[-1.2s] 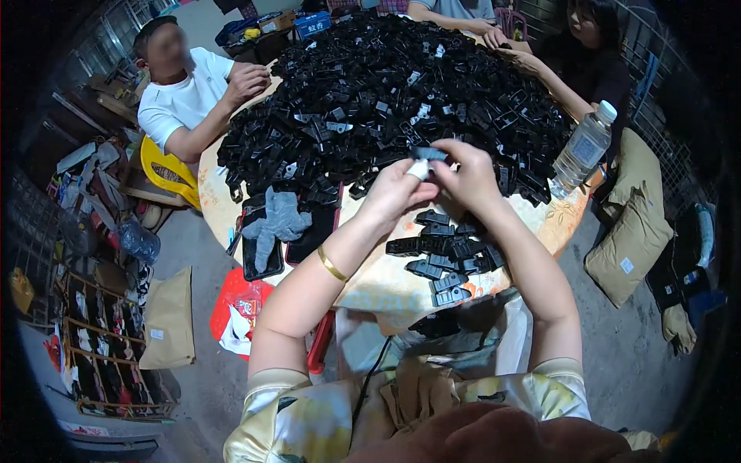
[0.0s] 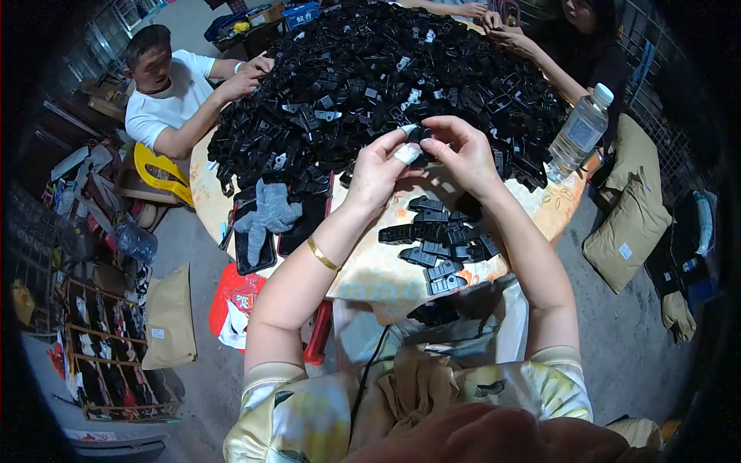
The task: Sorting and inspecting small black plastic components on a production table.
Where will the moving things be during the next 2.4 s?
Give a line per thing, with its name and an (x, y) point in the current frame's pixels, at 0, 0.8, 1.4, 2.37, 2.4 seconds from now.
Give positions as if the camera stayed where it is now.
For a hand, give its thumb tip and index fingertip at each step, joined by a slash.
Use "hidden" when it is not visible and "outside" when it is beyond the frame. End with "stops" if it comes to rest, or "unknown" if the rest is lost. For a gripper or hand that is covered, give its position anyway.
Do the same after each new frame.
black plastic buckle piece: (417, 135) (422, 171) (426, 219) stops
black plastic buckle piece: hidden hidden (410, 161) (412, 137) (414, 137)
left hand: (415, 146)/(417, 133) (430, 182)/(427, 165) (429, 172)/(413, 153) (399, 137)/(410, 127) (403, 139)/(414, 128)
right hand: (424, 145)/(424, 123) (471, 149)/(472, 133) (414, 157)/(419, 158) (421, 141)/(419, 114) (422, 144)/(418, 114)

